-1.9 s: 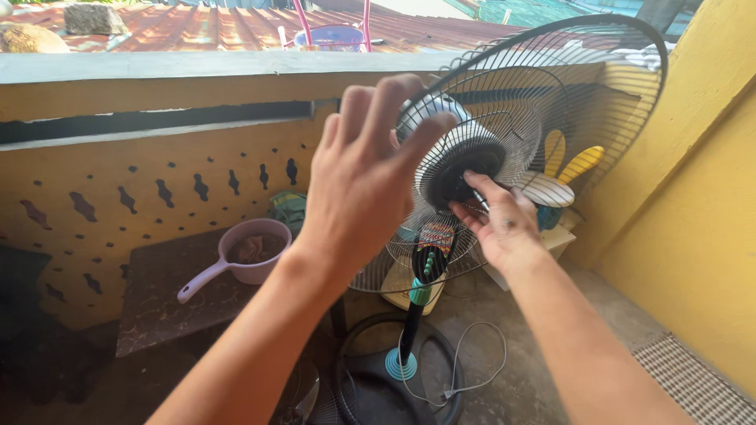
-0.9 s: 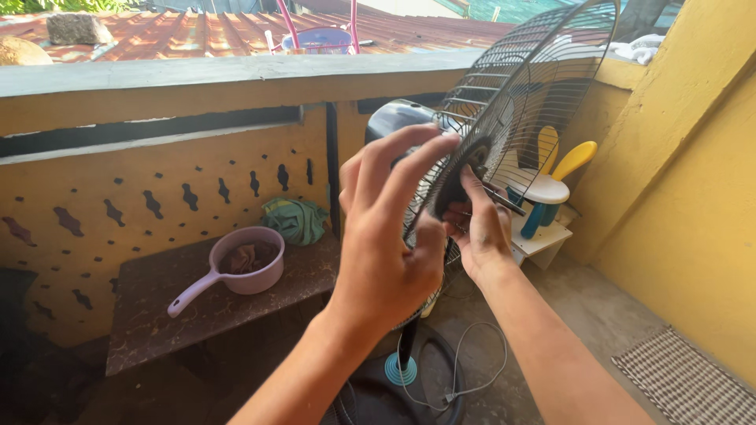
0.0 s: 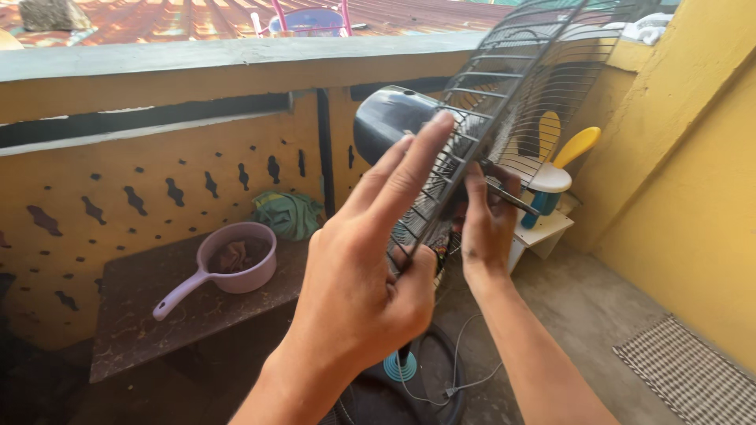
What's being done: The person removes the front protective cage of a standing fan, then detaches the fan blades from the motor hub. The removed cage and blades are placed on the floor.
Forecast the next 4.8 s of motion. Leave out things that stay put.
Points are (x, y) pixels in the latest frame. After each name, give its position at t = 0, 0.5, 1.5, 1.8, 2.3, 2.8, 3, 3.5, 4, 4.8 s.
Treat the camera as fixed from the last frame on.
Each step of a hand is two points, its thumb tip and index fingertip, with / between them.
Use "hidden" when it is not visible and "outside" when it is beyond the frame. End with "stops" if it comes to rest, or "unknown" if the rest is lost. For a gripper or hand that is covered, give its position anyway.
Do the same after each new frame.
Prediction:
black wire fan grille: (502, 136) (497, 140) (482, 141) (467, 160) (458, 165) (483, 165) (491, 159) (495, 160) (492, 166) (494, 175)
black plastic locking nut: (478, 183) (482, 188) (470, 186) (463, 193) (461, 188) (470, 185) (476, 184) (468, 193) (468, 208) (466, 213)
left hand: (409, 256)/(439, 115) (405, 268)/(439, 118) (373, 275)/(411, 128) (359, 275)/(399, 124) (336, 272)/(372, 133) (361, 276)/(374, 156) (351, 284)/(365, 166) (303, 258)/(323, 149) (285, 267)/(306, 153) (283, 277)/(305, 161)
right hand: (476, 167)/(484, 169) (472, 172)/(486, 173) (453, 219)/(485, 167) (446, 210)/(474, 173) (466, 232)/(496, 164) (465, 193)/(478, 179) (469, 189)/(484, 175) (442, 210)/(483, 181) (495, 223)/(488, 199) (476, 204)/(483, 199)

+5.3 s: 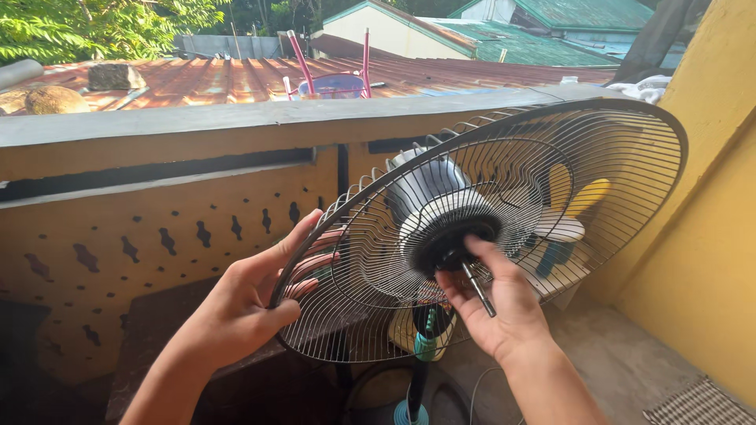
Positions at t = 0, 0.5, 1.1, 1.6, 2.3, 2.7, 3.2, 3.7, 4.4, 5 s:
left hand: (289, 313)/(317, 214) (287, 317)/(317, 215) (289, 315)/(317, 214) (292, 311)/(320, 213) (302, 307)/(326, 208) (304, 307)/(332, 210) (305, 304)/(332, 210) (305, 307)/(329, 211) (308, 305)/(332, 211) (311, 302)/(334, 210)
right hand: (479, 238)/(471, 242) (457, 255)/(470, 245) (476, 246)/(456, 250) (477, 244)/(461, 249) (472, 238)/(463, 241) (475, 237)/(471, 238) (475, 233)/(460, 238) (445, 252)/(482, 226) (485, 234)/(465, 239) (475, 232)/(468, 236)

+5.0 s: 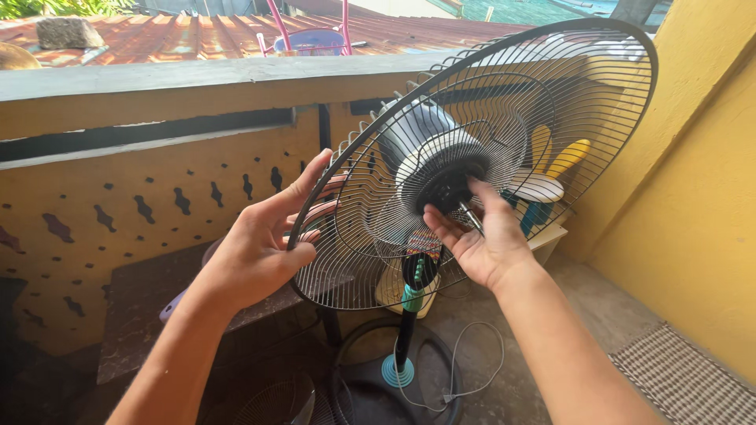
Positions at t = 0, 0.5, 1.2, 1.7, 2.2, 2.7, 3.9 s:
left hand: (302, 248)/(323, 153) (308, 246)/(326, 151) (320, 215)/(328, 146) (309, 214)/(343, 120) (319, 211)/(353, 122) (312, 193)/(338, 128) (301, 239)/(315, 180)
right hand: (465, 178)/(457, 185) (474, 176)/(460, 190) (456, 175)/(450, 183) (426, 207)/(455, 179) (432, 191)/(463, 169) (448, 178)/(450, 178) (441, 191)/(470, 180)

